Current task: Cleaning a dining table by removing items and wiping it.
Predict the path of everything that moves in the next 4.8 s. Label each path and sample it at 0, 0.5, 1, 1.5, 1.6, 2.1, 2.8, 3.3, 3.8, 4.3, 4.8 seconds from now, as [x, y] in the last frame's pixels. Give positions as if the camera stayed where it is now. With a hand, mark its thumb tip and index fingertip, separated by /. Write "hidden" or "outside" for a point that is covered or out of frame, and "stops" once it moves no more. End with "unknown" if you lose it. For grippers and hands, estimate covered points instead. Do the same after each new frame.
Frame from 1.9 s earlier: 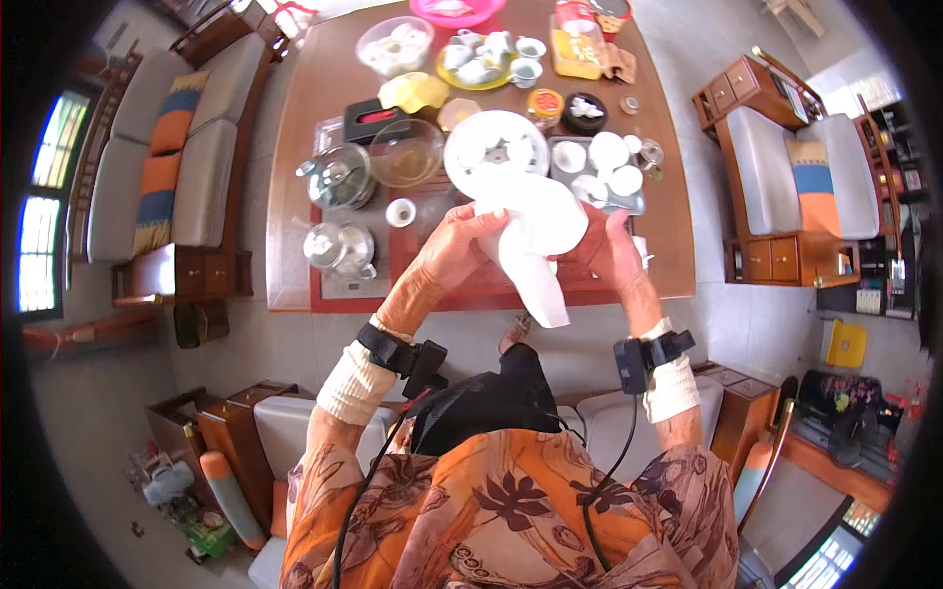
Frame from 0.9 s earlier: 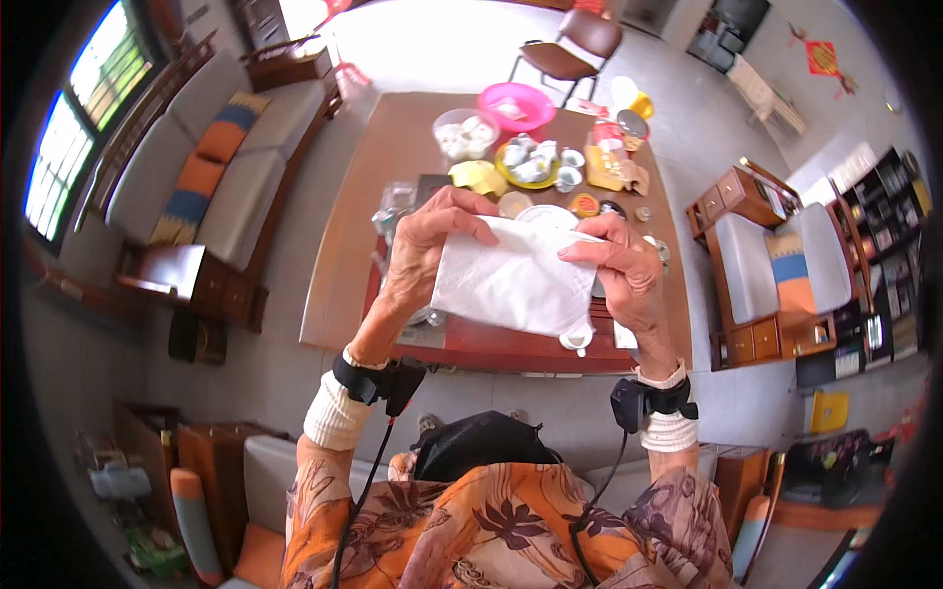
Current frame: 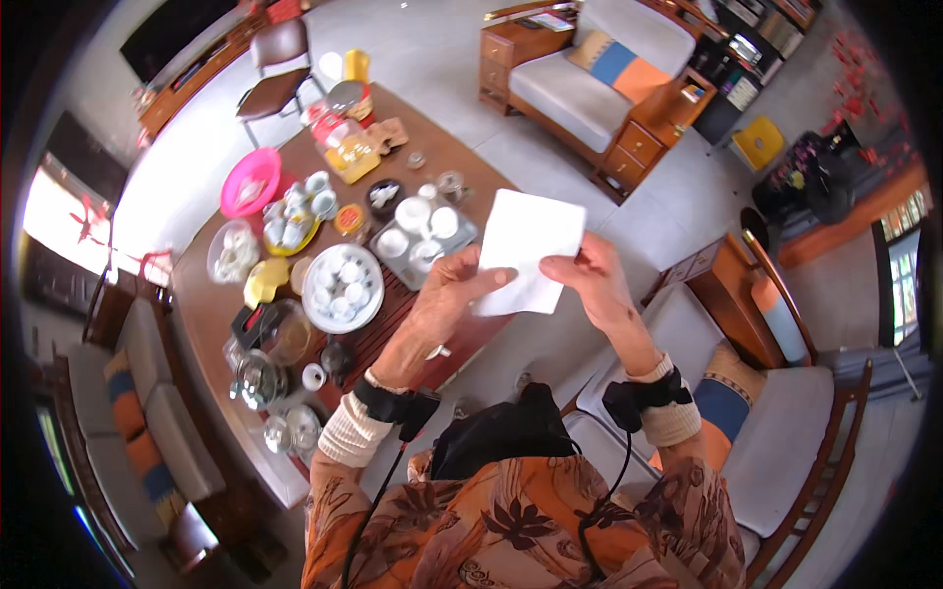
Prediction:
white paper tissue: [528, 250] [637, 152] [702, 92] [740, 57] [729, 48] outside outside outside [397, 8] [387, 66] [377, 121]
left hand: [504, 275]/[508, 259] [847, 119]/[848, 172] [779, 81]/[786, 106] [753, 44]/[754, 57] [743, 36]/[745, 45] [576, 2]/[576, 0] outside/[479, 3] [429, 4]/[432, 9] [393, 17]/[396, 22] [388, 78]/[388, 82] [389, 122]/[393, 130]
right hand: [544, 262]/[537, 233] [830, 269]/[827, 253] [745, 146]/[743, 139] [700, 103]/[696, 95] [683, 88]/[680, 81] [605, 17]/[579, 21] outside outside/[437, 0] [399, 14]/[398, 17] [389, 69]/[389, 73] [382, 120]/[384, 122]

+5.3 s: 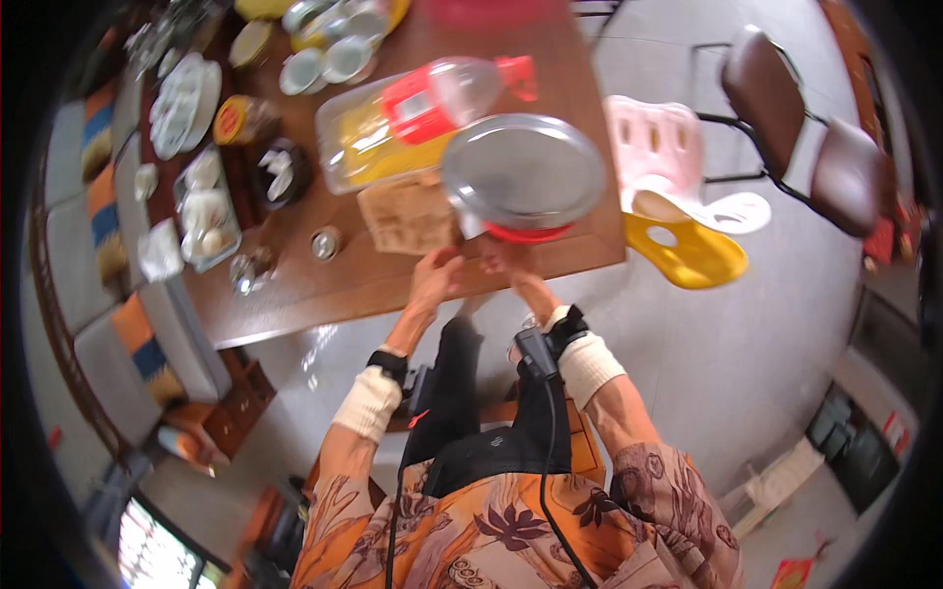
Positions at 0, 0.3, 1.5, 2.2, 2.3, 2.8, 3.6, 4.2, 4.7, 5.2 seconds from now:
left hand: [460, 260]/[457, 252] [524, 300]/[523, 296] [833, 289]/[822, 285] [885, 221]/[879, 220] [886, 205]/[880, 206] [878, 152]/[874, 153] [899, 144]/[896, 144] unknown
right hand: [485, 246]/[484, 244] [586, 299]/[582, 286] [830, 321]/[823, 317] [872, 257]/[867, 256] [871, 263]/[868, 265] [886, 227]/[884, 229] unknown

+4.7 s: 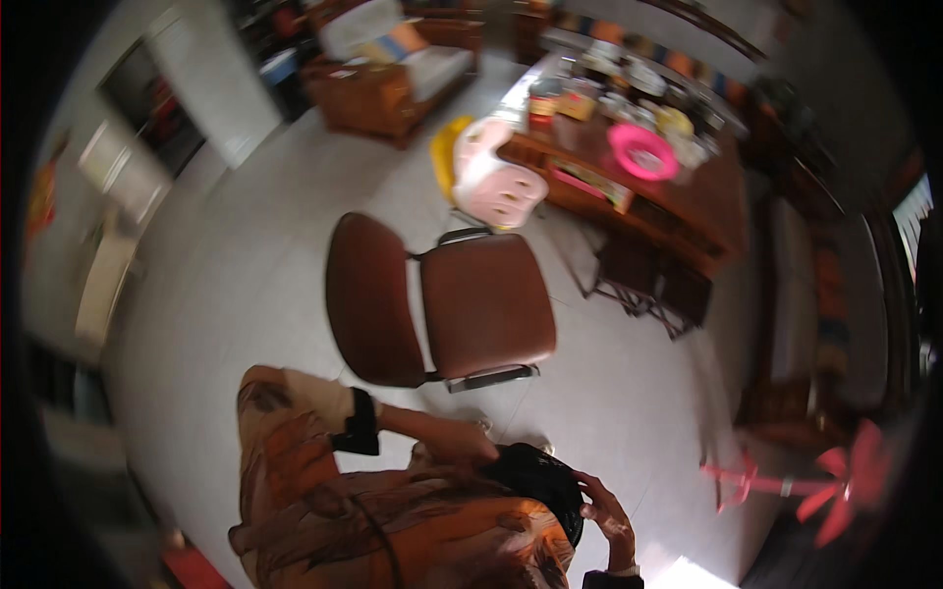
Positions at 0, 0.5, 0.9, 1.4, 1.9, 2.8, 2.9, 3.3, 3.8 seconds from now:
left hand: [473, 479]/[473, 460] [524, 488]/[516, 479] [571, 416]/[568, 409] [689, 267]/[681, 269] [639, 178]/[634, 184] [653, 114]/[648, 117] [640, 102]/[635, 104] [592, 67]/[592, 70] [571, 66]/[571, 69]
right hand: [579, 508]/[577, 473] [627, 441]/[608, 417] [651, 400]/[626, 383] [690, 272]/[678, 271] [652, 181]/[647, 188] [651, 111]/[650, 119] [643, 100]/[642, 106] [611, 88]/[610, 92] [599, 95]/[601, 103]

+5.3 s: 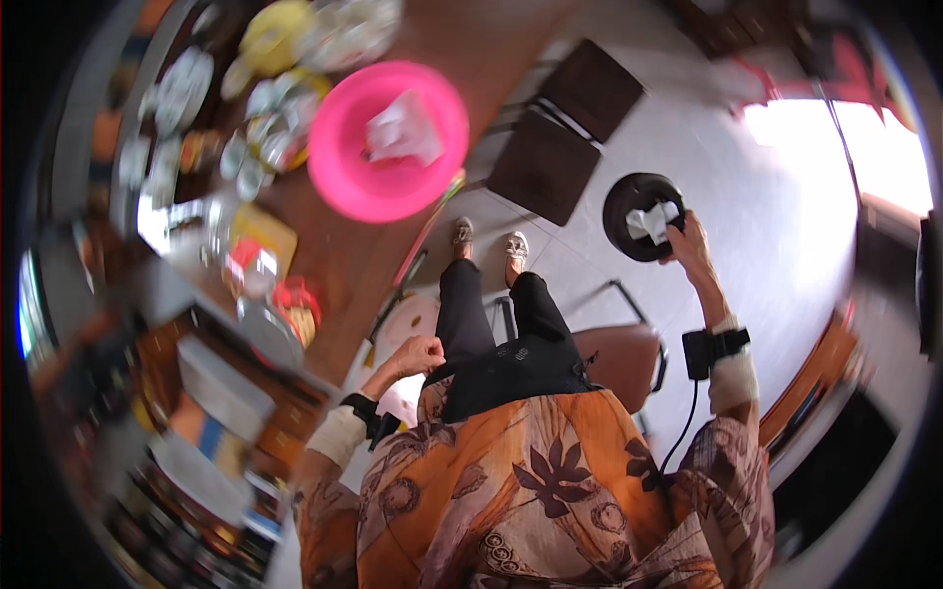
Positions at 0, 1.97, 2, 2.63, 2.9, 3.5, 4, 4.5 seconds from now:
black round ashtray with crumpled tissue: [644, 216] [655, 379] stops
brown padded chair: [616, 365] [629, 360] [633, 361] [645, 364] stops
left hand: [441, 360]/[435, 360] [574, 239]/[571, 234] [577, 239]/[574, 234] [591, 281]/[589, 275] [588, 272]/[585, 267] [586, 273]/[582, 271] [633, 305]/[632, 282] [637, 316]/[639, 306]
right hand: [667, 228]/[670, 221] [575, 407]/[560, 410] [578, 408]/[562, 410] [578, 407]/[570, 411] [539, 386]/[540, 382] [540, 411]/[533, 409] [582, 404]/[580, 396] [578, 399]/[587, 398]

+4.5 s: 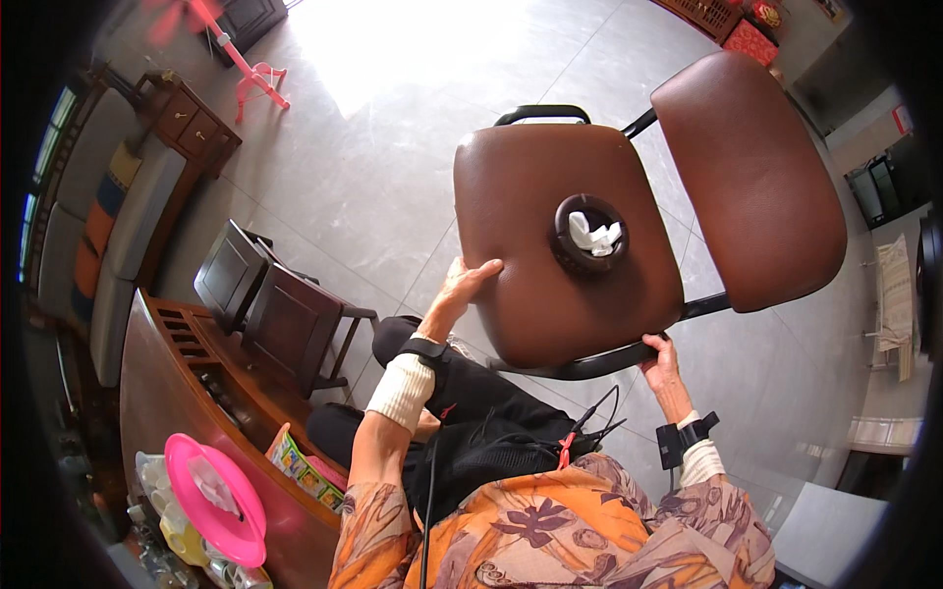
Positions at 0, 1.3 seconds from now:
brown padded chair: [572, 244] [583, 277]
left hand: [500, 263]/[496, 255] [507, 298]/[497, 285]
right hand: [645, 338]/[648, 322] [680, 343]/[685, 323]

